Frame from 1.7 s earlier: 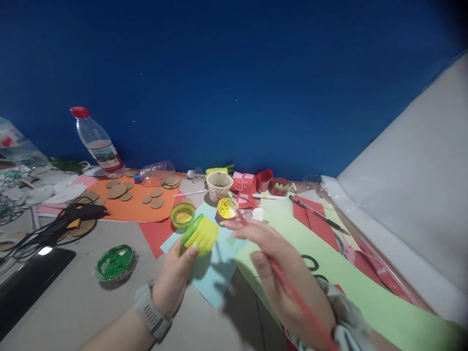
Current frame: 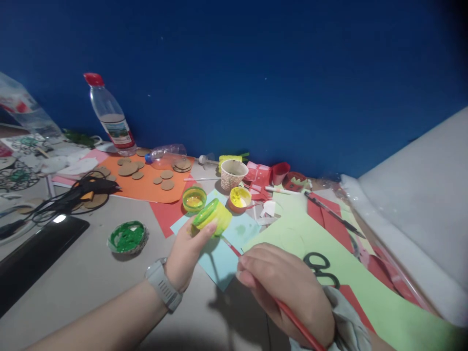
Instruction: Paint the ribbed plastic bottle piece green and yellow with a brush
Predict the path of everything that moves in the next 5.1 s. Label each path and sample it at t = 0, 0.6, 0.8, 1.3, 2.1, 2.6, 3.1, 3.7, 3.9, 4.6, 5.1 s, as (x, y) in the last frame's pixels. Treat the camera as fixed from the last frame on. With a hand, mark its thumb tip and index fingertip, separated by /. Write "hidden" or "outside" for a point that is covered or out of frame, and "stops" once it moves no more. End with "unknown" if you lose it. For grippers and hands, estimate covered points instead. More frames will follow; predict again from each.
long red paintbrush: (282, 306) (275, 299) (274, 305) (309, 281) (338, 224) (349, 219) (426, 173) hidden (399, 161) (428, 147) outside
left hand: (216, 220)/(219, 208) (217, 219)/(220, 211) (217, 220)/(220, 212) (217, 221)/(219, 208) (217, 222)/(223, 212) (217, 223)/(223, 212) (219, 222)/(221, 211) (210, 220)/(218, 213) (212, 221)/(220, 213) (214, 220)/(222, 214) (218, 224)/(222, 218)
right hand: (238, 275)/(234, 281) (241, 272)/(235, 277) (245, 273)/(239, 279) (265, 256)/(260, 268) (274, 222)/(273, 237) (296, 206)/(294, 223) (343, 164)/(318, 180) (357, 178)/(319, 204) (298, 186)/(285, 211) (306, 179)/(294, 208) (352, 155)/(332, 189)

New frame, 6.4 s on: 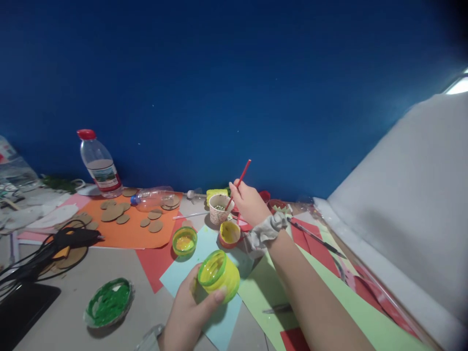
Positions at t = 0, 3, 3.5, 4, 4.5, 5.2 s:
long red paintbrush: (237, 186) (240, 184) (262, 174) (253, 176) (251, 184) (251, 182)
right hand: (224, 187)/(226, 189) (232, 184)/(237, 194) (264, 162)/(260, 180) (250, 177)/(240, 181) (244, 184)/(240, 196) (245, 183)/(239, 189)

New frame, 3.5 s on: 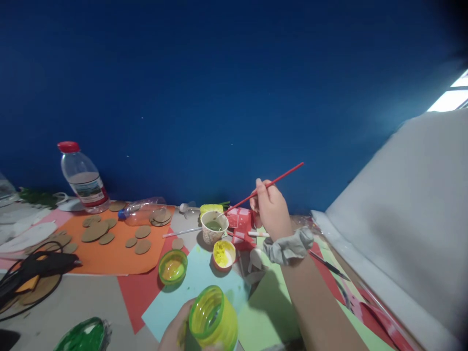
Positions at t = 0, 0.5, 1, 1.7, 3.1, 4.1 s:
long red paintbrush: (257, 192) (248, 195) (246, 204) (245, 202) (240, 210) (242, 215)
right hand: (259, 180)/(256, 198) (245, 196)/(234, 199) (238, 205)/(234, 217) (239, 203)/(233, 210) (228, 210)/(230, 223) (236, 216)/(234, 223)

